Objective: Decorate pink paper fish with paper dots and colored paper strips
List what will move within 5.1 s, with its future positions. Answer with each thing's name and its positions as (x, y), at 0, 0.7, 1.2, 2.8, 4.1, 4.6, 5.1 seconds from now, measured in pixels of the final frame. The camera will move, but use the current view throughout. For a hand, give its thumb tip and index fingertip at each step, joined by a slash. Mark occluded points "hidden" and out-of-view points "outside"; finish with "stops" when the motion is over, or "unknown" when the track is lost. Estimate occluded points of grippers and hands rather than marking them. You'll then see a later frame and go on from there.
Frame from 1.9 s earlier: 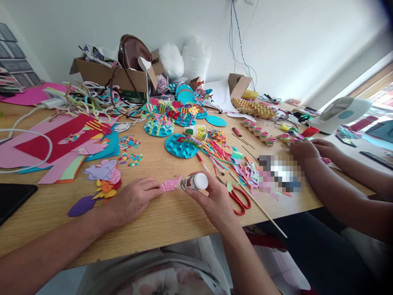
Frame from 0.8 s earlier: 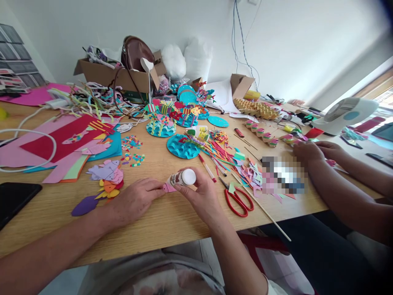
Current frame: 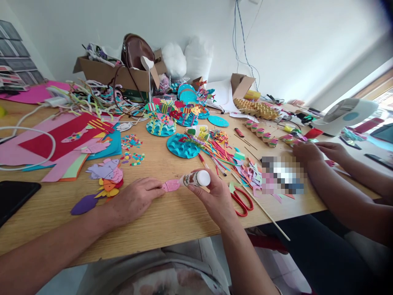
white glue bottle: (196, 179) (196, 182) (185, 179) (196, 168) (209, 114) stops
left hand: (153, 193)/(166, 193) (152, 192)/(166, 194) (154, 192)/(168, 192) (205, 175)/(202, 170) unknown
right hand: (189, 185)/(192, 179) (188, 188)/(191, 181) (177, 186)/(180, 179) (205, 176)/(197, 169) (207, 115)/(209, 116) (214, 116)/(215, 117) (268, 196)/(269, 200)

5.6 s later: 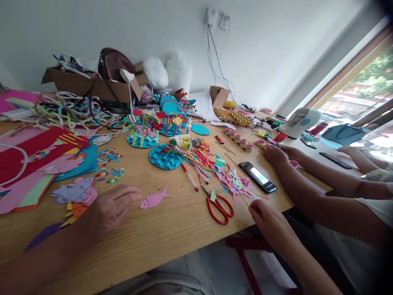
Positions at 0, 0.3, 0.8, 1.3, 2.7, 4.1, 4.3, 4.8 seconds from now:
long wooden stick: (244, 199) (241, 183) (232, 197) (232, 203) (225, 194) stops
left hand: (128, 203)/(142, 201) (124, 200)/(139, 198) (113, 213)/(131, 212) (124, 215)/(143, 217) (125, 206)/(145, 202) (125, 204)/(142, 203) (126, 206)/(141, 203) (125, 201)/(142, 201)
right hand: (247, 209)/(249, 213) (249, 208)/(246, 205) (240, 206)/(236, 206) (243, 208)/(241, 210) unknown

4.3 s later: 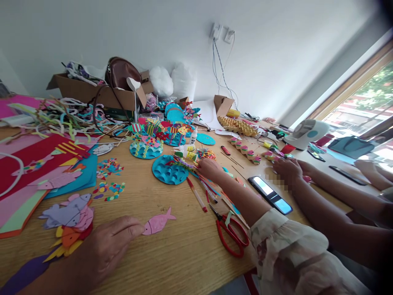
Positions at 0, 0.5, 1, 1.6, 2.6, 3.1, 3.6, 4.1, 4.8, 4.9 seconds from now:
right hand: (195, 169)/(199, 169) (204, 165)/(204, 166) (207, 163)/(208, 162) (211, 166)/(210, 166) (200, 166)/(201, 164) (199, 166)/(200, 163) (200, 166)/(200, 164) (201, 162)/(202, 162) (205, 161)/(206, 161) (206, 161)/(206, 162)

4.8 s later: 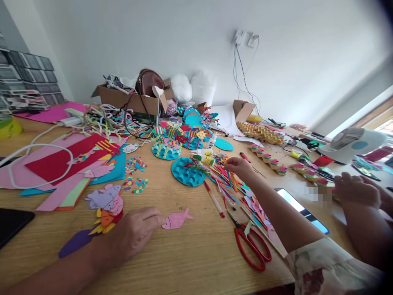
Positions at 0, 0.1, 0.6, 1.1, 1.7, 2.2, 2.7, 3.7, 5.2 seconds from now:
left hand: (150, 222)/(169, 224) (149, 222)/(169, 224) (156, 227)/(178, 229) (163, 215)/(176, 223) (161, 212)/(173, 223) (167, 207)/(171, 209) (164, 199)/(167, 199) (181, 202)/(183, 201) (195, 206)/(187, 210)
right hand: (224, 166)/(224, 166) (224, 166)/(224, 167) (222, 167)/(223, 170) (222, 169)/(221, 170) (221, 164)/(225, 166) (219, 162)/(223, 164) (221, 162)/(223, 165) (227, 174)/(228, 172) (199, 218)/(203, 221)

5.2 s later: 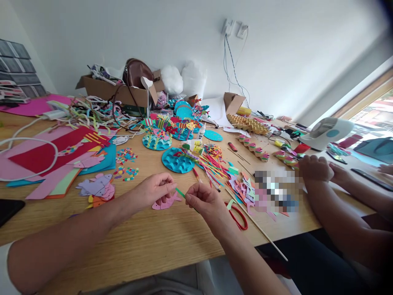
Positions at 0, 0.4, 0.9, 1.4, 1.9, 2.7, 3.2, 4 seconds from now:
green paper strip: (181, 193) (178, 198) (172, 201) (164, 206) stops
left hand: (180, 186)/(174, 191) (173, 183)/(167, 188) (171, 190)/(165, 194) (159, 195)/(160, 199) stops
right hand: (183, 196)/(187, 199) (188, 202)/(184, 197) (180, 214)/(173, 215) (170, 216)/(166, 222) (168, 217)/(164, 222) (169, 216)/(166, 224) stops

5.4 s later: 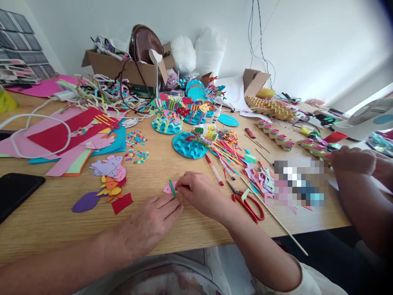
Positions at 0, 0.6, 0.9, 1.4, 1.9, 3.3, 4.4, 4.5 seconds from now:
left hand: (172, 215)/(183, 209) (171, 219)/(181, 212) (170, 219)/(181, 213) (170, 227)/(182, 218) (168, 226)/(183, 219) (157, 184)/(171, 181) stops
right hand: (181, 186)/(178, 195) (177, 187)/(175, 195) (175, 184)/(174, 190) (174, 178)/(172, 183) (175, 177)/(173, 184) (178, 201)/(171, 197) (178, 199)/(169, 195) (179, 203)/(172, 197)

